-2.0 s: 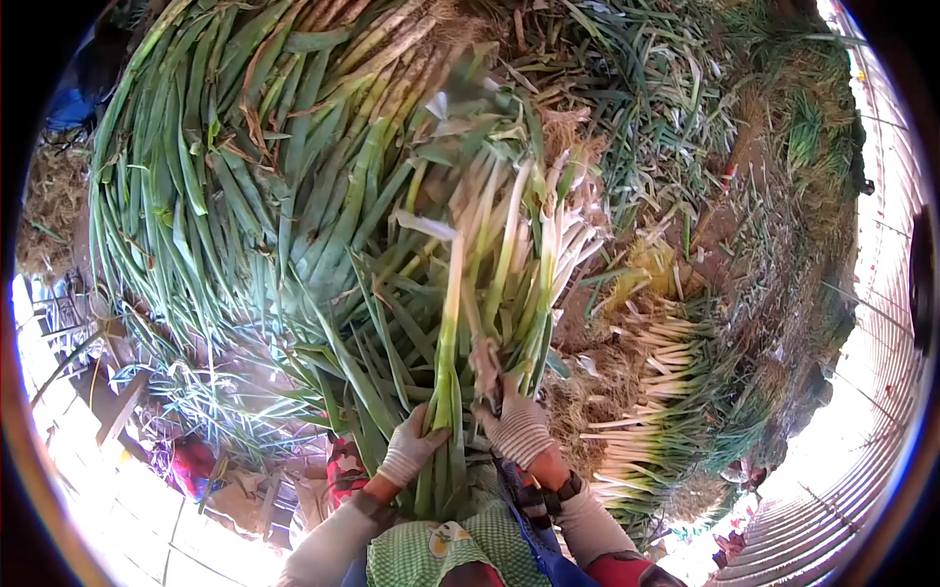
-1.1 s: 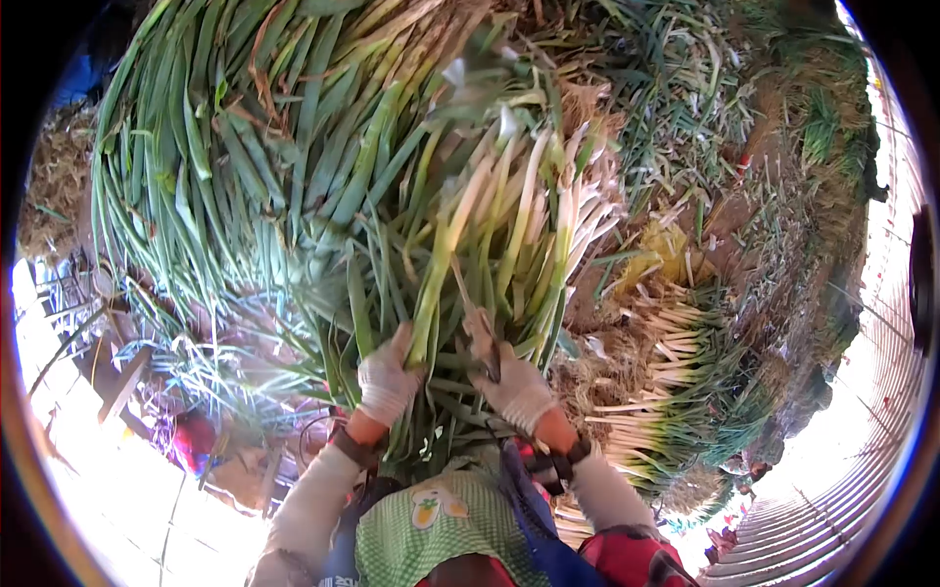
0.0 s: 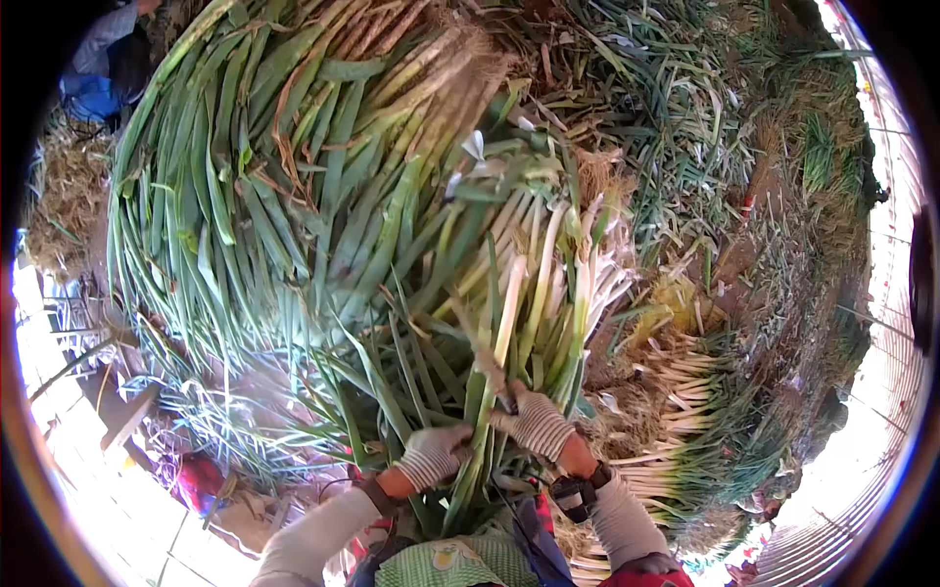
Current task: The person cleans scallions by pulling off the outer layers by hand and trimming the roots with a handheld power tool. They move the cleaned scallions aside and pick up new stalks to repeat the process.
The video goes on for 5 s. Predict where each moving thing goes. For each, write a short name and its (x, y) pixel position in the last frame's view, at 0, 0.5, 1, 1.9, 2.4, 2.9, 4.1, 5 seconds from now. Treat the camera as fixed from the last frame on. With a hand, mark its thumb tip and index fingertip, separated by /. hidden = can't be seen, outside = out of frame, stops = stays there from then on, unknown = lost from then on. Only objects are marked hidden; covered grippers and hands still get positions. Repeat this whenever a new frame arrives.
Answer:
handheld peeling tool with long nozzle: (492, 374) (471, 334) (479, 299) (528, 356) (568, 451) (540, 417) (534, 463) (568, 366)
scallion with long white stalk: (495, 374) (491, 339) (491, 339) (491, 339) (491, 339) (491, 339) hidden hidden
small bunch of scallions: hidden (416, 166) (419, 168) (431, 244) (513, 355) (513, 340) (522, 358) (511, 351)
left hand: (469, 460)/(464, 429) (411, 205)/(384, 165) (407, 216)/(388, 167) (429, 310)/(401, 240) (509, 406)/(475, 361) (473, 388)/(468, 346) (509, 418)/(513, 387) (506, 426)/(493, 385)
right hand: (492, 410)/(512, 384) (464, 374)/(487, 356) (464, 320)/(477, 314) (516, 395)/(541, 365) (554, 488)/(572, 466) (526, 451)/(548, 440) (529, 484)/(553, 467) (552, 398)/(571, 384)

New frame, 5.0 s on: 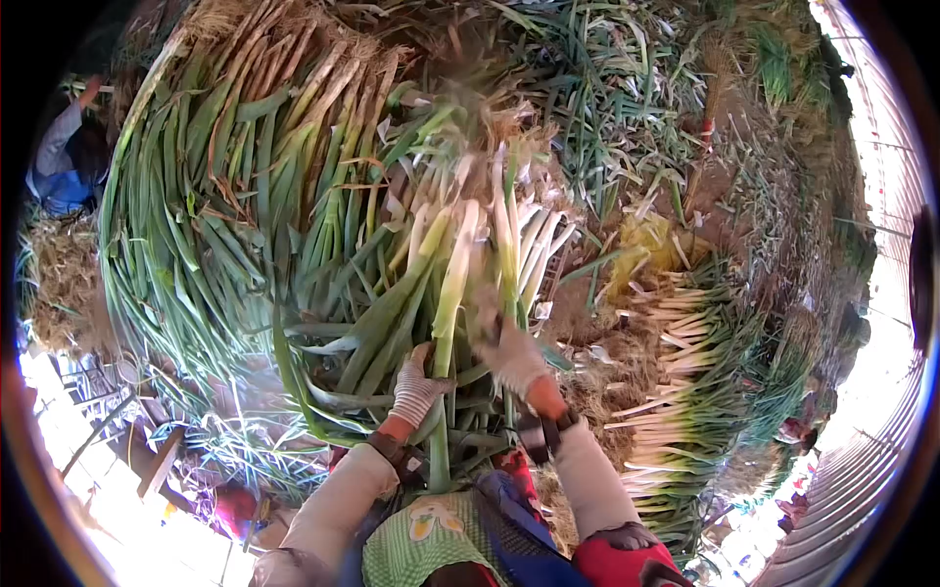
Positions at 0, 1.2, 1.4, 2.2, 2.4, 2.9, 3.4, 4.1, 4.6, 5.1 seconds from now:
handheld peeling tool with long nozzle: (486, 313) (491, 415) (488, 363) (491, 300) (502, 314) (427, 308) (402, 296) (513, 382) (486, 357) (496, 312)
small bunch of scallions: (445, 311) (447, 313) (451, 318) (457, 335) (467, 367) (475, 302) (475, 302) hidden hidden hidden
scallion with loose pale leaves: hidden hidden hidden hidden hidden (330, 193) (333, 214) (447, 318) (441, 320) (446, 311)
left hand: (452, 384)/(432, 345) (458, 360)/(440, 336) (460, 364)/(440, 339) (464, 398)/(440, 374) (467, 424)/(448, 400) (336, 230)/(311, 208) (340, 261)/(322, 241) (439, 376)/(422, 343) (434, 361)/(421, 339) (431, 362)/(421, 340)
right hand: (472, 345)/(499, 331) (486, 451)/(509, 429) (478, 396)/(507, 382) (474, 330)/(502, 322) (481, 341)/(507, 332) (410, 334)/(436, 321) (395, 327)/(420, 319) (498, 414)/(527, 400) (472, 381)/(502, 370) (481, 332)/(510, 326)

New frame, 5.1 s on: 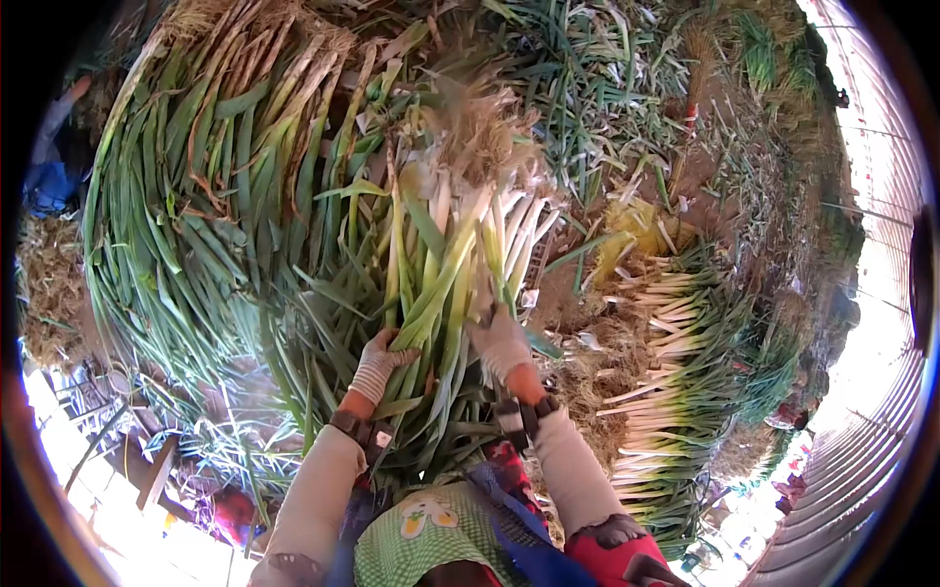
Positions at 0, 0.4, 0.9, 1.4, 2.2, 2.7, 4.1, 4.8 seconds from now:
handheld peeling tool with long nozzle: (482, 301) (502, 260) (504, 331) (438, 362) (436, 267) (445, 256) (375, 295) (491, 306)
scallion with loose pale leaves: (430, 301) (443, 292) (453, 314) (424, 305) stops
slender scallion: (392, 286) (392, 286) (392, 286) (389, 284) (374, 294) (360, 302) (373, 260) (373, 260)
thin yellowish scallion: hidden hidden hidden hidden hidden hidden (317, 191) outside
left hand: (418, 354)/(407, 332) (431, 357)/(412, 336) (432, 405)/(414, 375) (411, 322)/(398, 311) (423, 342)/(414, 320) (420, 379)/(410, 353) (325, 247)/(320, 224) (333, 114)/(332, 92)
right hand: (467, 321)/(496, 314) (482, 282)/(508, 280) (492, 350)/(516, 328) (435, 396)/(462, 372) (433, 294)/(463, 284) (424, 285)/(451, 274) (376, 342)/(407, 315) (463, 337)/(482, 319)

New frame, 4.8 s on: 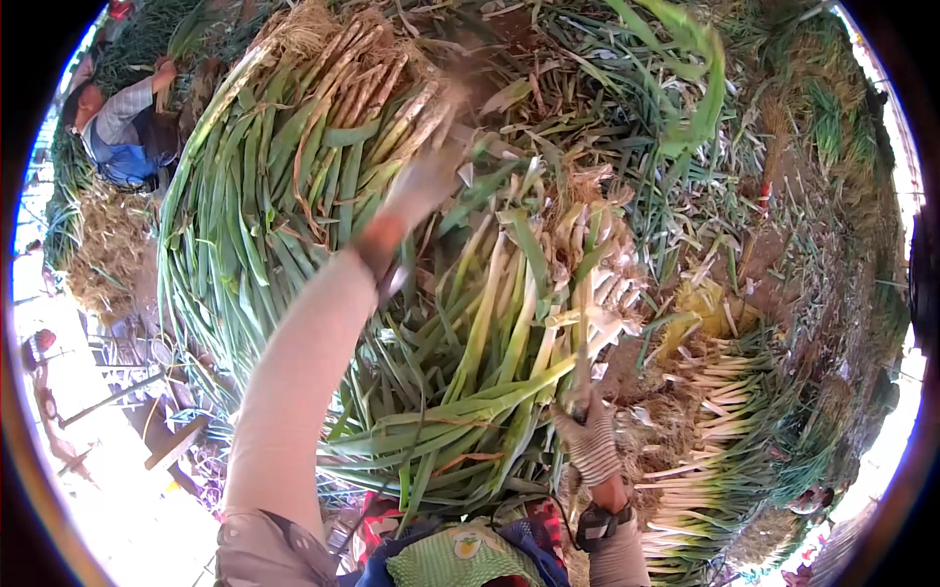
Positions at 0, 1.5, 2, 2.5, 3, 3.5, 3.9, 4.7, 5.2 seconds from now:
handheld peeling tool with long nozzle: (580, 384) (469, 402) (488, 350) (501, 373) (538, 440) (545, 371) (534, 372) (547, 315) (524, 371)
thick scallion with roots: hidden (395, 286) (428, 263) (447, 280) (516, 347) (514, 338) (508, 338) (499, 320) (483, 312)
long scallion with roots: hidden (368, 286) (393, 255) (486, 316) stops
thick leafy scallion: hidden (376, 292) (417, 291) (460, 289) stops
left hand: (459, 178)/(457, 154) (410, 454)/(402, 430) (444, 308)/(428, 282) (452, 315)/(444, 298) (505, 414)/(495, 377) (506, 411)/(490, 365) (507, 405)/(491, 359) (497, 398)/(496, 365) (474, 377)/(486, 369)
right hand: (551, 410)/(568, 394) (461, 440)/(489, 411) (468, 387)/(502, 369) (484, 403)/(513, 385) (526, 475)/(557, 462) (526, 395)/(553, 388) (521, 399)/(546, 393) (536, 340)/(563, 335) (515, 398)/(543, 378)

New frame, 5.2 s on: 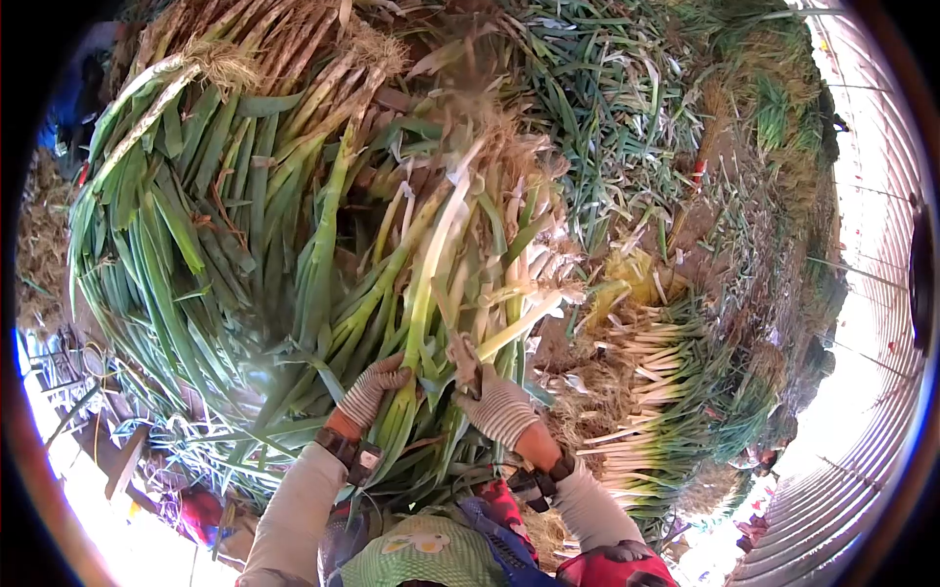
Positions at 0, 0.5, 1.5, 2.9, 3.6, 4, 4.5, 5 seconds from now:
handheld peeling tool with long nozzle: (464, 361) (501, 255) (494, 356) (495, 330) (487, 367) (511, 322) (506, 391) (509, 431)
thick scallion with roots: (420, 308) (460, 318) stops
long scallion with roots: (430, 325) (430, 325) (465, 304) (464, 354) (464, 376) (478, 328) stops
thick leafy scallion: (388, 271) (388, 271) (388, 271) (388, 271) (388, 271) (387, 272) (412, 307) (474, 363)
left hand: (413, 375)/(423, 363) (460, 403)/(433, 360) (443, 344)/(428, 309) (449, 434)/(432, 404) (447, 468)/(430, 454) (386, 307)/(367, 279) (420, 362)/(404, 338) (473, 408)/(447, 380)
right hand: (458, 392)/(484, 366) (487, 289)/(505, 277) (482, 393)/(502, 378) (486, 359)/(510, 339) (485, 392)/(509, 374) (492, 356)/(509, 340) (490, 427)/(509, 411) (499, 467)/(520, 453)

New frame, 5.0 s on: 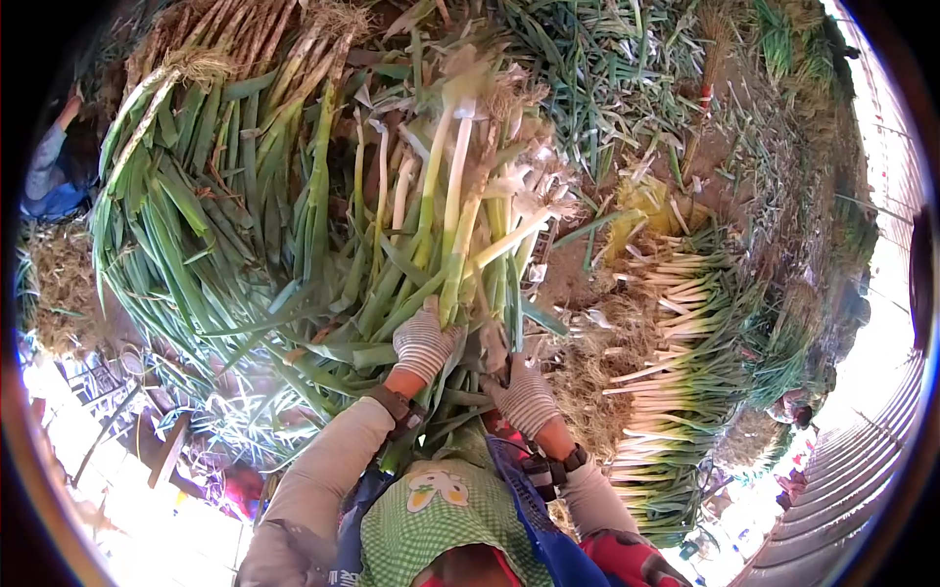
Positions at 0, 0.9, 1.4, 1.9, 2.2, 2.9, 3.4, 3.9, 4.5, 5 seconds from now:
handheld peeling tool with long nozzle: (493, 349) (490, 260) (504, 210) (476, 312) (484, 287) (498, 385) (482, 334) (484, 259) (477, 183) (484, 224)
thick leafy scallion: (452, 279) (453, 266) (454, 259) (397, 214) (397, 214) hidden hidden hidden hidden hidden
scallion with broad green leaves: (319, 183) (319, 183) (319, 183) (319, 183) (317, 172) (436, 286) (438, 287) (435, 266) (429, 250) (440, 270)
left hand: (457, 327)/(431, 301) (455, 327)/(430, 282) (454, 330)/(428, 291) (356, 226)/(353, 222) (329, 210)/(300, 188) (439, 343)/(416, 311) (443, 343)/(430, 314) (433, 339)/(427, 315) (416, 332)/(422, 319) (439, 358)/(418, 327)
right hand: (483, 387)/(509, 374) (477, 285)/(503, 279) (486, 239)/(507, 230) (461, 337)/(485, 313) (460, 310)/(488, 288) (487, 423)/(519, 396) (474, 364)/(501, 353) (477, 289)/(502, 280) (474, 207)/(495, 202) (475, 251)/(507, 240)

